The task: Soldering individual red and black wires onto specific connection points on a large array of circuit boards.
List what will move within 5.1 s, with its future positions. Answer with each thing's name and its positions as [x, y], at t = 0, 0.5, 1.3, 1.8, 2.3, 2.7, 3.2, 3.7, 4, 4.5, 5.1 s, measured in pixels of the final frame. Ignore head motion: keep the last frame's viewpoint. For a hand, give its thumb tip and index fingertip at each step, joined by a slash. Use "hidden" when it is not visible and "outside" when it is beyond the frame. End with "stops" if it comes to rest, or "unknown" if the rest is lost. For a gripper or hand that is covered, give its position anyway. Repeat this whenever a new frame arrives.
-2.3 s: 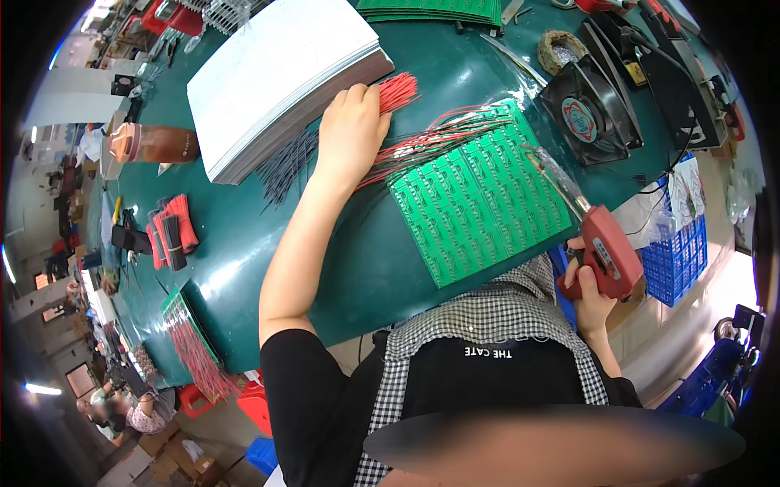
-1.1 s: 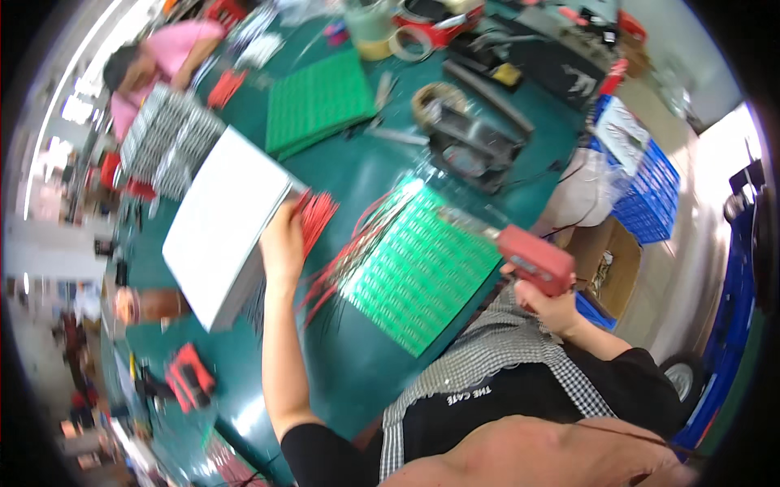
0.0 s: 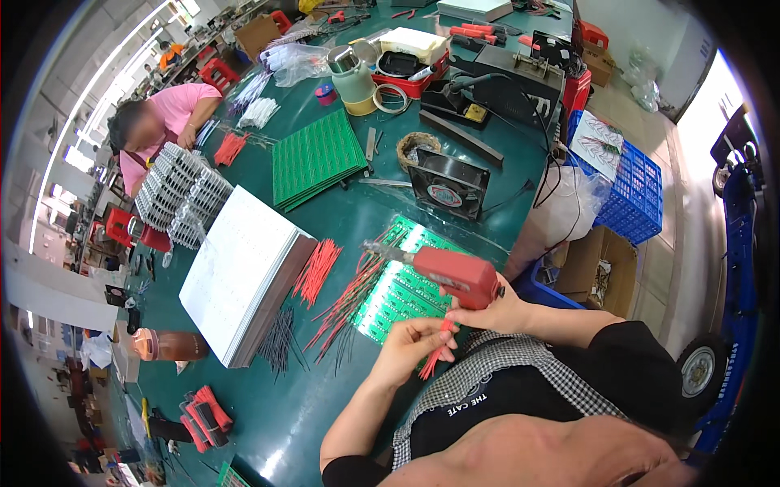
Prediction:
red soldering gun: [451, 272] [446, 291] [418, 297] [421, 293] [422, 300] [425, 298] [424, 300] [438, 286] [444, 292] [465, 284] [491, 277]
small bunch of red wires: [436, 351] [433, 350] [427, 354] [428, 354] [430, 352] [437, 354] [432, 355] [432, 354] [433, 358] [432, 356] [347, 358]
left hand: [445, 331]/[454, 327] [443, 332]/[452, 334] [433, 330]/[440, 326] [432, 331]/[441, 328] [431, 328]/[440, 324] [441, 328]/[453, 336] [439, 326]/[450, 327] [447, 325]/[459, 328] [448, 329]/[457, 333] [447, 335]/[456, 336] [367, 346]/[364, 335]
right hand: [451, 316]/[442, 276] [454, 318]/[436, 268] [434, 325]/[407, 277] [433, 323]/[412, 276] [437, 332]/[413, 280] [442, 327]/[415, 276] [442, 329]/[416, 278] [449, 322]/[423, 273] [452, 324]/[428, 276] [474, 297]/[448, 255] [490, 318]/[471, 288]

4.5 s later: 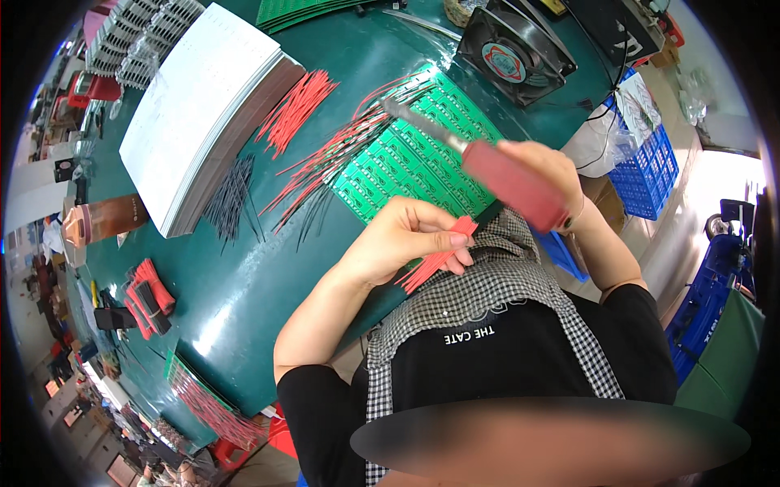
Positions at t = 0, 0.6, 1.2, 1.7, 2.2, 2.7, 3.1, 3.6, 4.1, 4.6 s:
red soldering gun: [509, 181] [533, 185] [509, 224] [508, 229] [498, 235] [516, 215] [514, 220] [514, 229] [515, 226] [531, 209]
small bunch of red wires: [435, 257] [317, 233] [315, 245] [312, 249] [312, 247] [314, 243] [319, 235] stops
left hand: [463, 237]/[470, 239] [346, 221]/[346, 205] [345, 231]/[343, 214] [344, 235]/[342, 218] [344, 238]/[342, 216] [347, 231]/[343, 214] [351, 225]/[354, 202] [354, 225]/[354, 205] unknown
right hand: [511, 201]/[502, 137] [516, 233]/[502, 185] [488, 265]/[476, 224] [489, 269]/[479, 219] [486, 275]/[469, 212] [495, 256]/[485, 196] [494, 257]/[484, 198] [495, 269]/[485, 219] [499, 254]/[484, 201] [505, 256]/[499, 191]

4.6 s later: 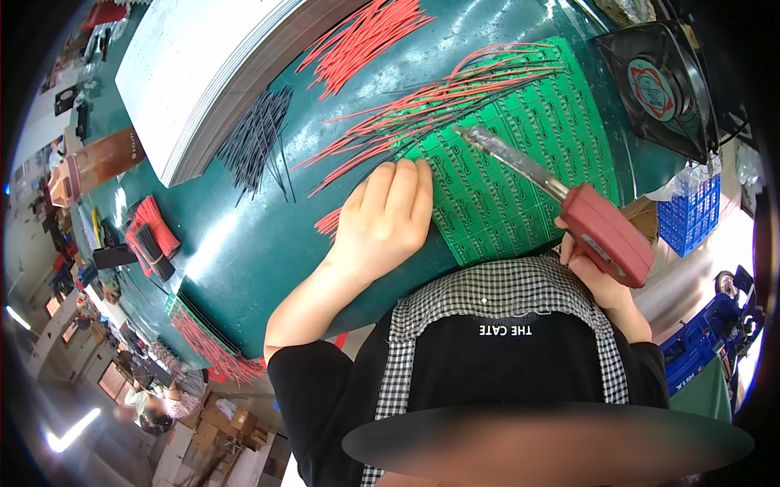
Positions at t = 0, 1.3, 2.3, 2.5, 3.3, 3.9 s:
red soldering gun: [602, 230] [584, 235] [596, 232] [593, 234] [587, 236] [608, 235]
small bunch of red wires: [369, 197] [383, 182] [395, 173] stops
left hand: [409, 187]/[415, 165] [421, 176]/[430, 154] [437, 166]/[449, 147] stops
right hand: [563, 267]/[575, 194] [554, 264]/[563, 206] [561, 259]/[573, 196] [560, 260]/[577, 202] [559, 261]/[568, 211] [575, 263]/[585, 193]

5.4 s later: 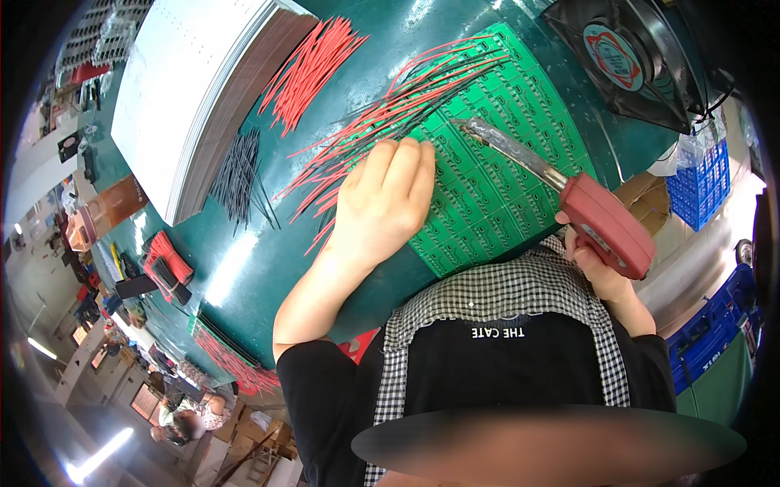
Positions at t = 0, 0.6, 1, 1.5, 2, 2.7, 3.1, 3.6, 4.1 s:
red soldering gun: [602, 222] [608, 218] [600, 220] [592, 166] [568, 126] [570, 118] [573, 114] [538, 108] [627, 156]
small bunch of red wires: [374, 183] [404, 173] [405, 167] [424, 149] [464, 156] [466, 156] [468, 156] [456, 163] [391, 156]
left hand: [416, 171]/[425, 146] [434, 151]/[443, 133] [429, 152]/[440, 128] [458, 150]/[464, 144] [504, 163]/[506, 130] [502, 166]/[507, 150] [500, 159]/[505, 155] [419, 95]/[440, 70] [355, 165]/[359, 155]
right hand: [568, 253]/[576, 182] [574, 249]/[581, 178] [566, 253]/[575, 183] [540, 230]/[542, 177] [526, 187]/[557, 96] [530, 173]/[563, 91] [531, 167]/[560, 90] [487, 184]/[509, 101] [565, 202]/[578, 144]

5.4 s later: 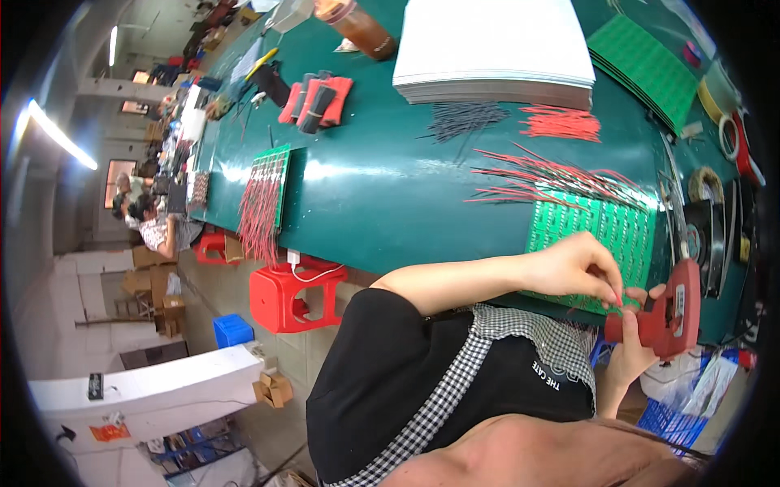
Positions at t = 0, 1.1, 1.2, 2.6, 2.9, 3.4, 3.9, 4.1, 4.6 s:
red soldering gun: [676, 307] [678, 279] [660, 283] [625, 351] [623, 352] [625, 353] [636, 346] [632, 350] [624, 351]
small bunch of red wires: [613, 300] [602, 240] [605, 249] [567, 214] [567, 215] [567, 214] [573, 215] stops
left hand: [610, 295]/[616, 293] [621, 256]/[618, 263] [621, 266]/[616, 273] [572, 223]/[588, 216] [572, 224]/[587, 215] [573, 224]/[588, 215] [581, 220]/[592, 212] [583, 223]/[598, 216] [583, 222]/[599, 216]
right hand: [627, 311]/[667, 287] [654, 278]/[693, 252] [648, 290]/[680, 258] [594, 353]/[621, 322] [594, 357]/[620, 326] [595, 356]/[622, 325] [610, 348]/[636, 317] [603, 351]/[632, 319] [594, 356]/[628, 322]

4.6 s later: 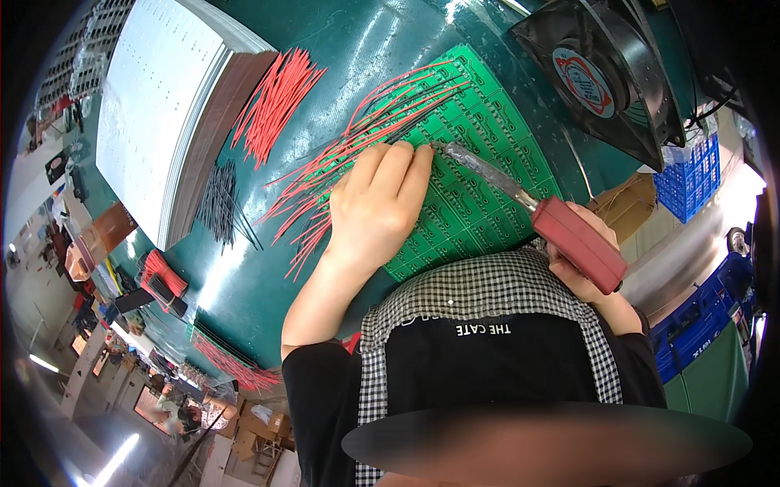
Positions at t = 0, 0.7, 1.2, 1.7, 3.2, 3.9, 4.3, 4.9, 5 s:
red soldering gun: [575, 241] [594, 233] [590, 235] [587, 237] [599, 235] [608, 229] [600, 232] [611, 232] [610, 228]
small bunch of red wires: [397, 173] [409, 167] [412, 162] [412, 161] [428, 142] [445, 127] [444, 126] [447, 116] [436, 115]
left hand: [412, 171]/[423, 150] [425, 165]/[431, 143] [420, 165]/[437, 138] [423, 164]/[437, 138] [441, 145]/[453, 122] [462, 134]/[473, 112] [454, 130]/[472, 113] [460, 121]/[470, 102] [442, 114]/[451, 96]
right hand: [544, 270]/[558, 206] [564, 263]/[574, 192] [552, 258]/[569, 200] [551, 259]/[563, 208] [558, 248]/[564, 215] [574, 255]/[589, 185] [563, 252]/[569, 214] [573, 258]/[588, 197] [571, 253]/[587, 188]

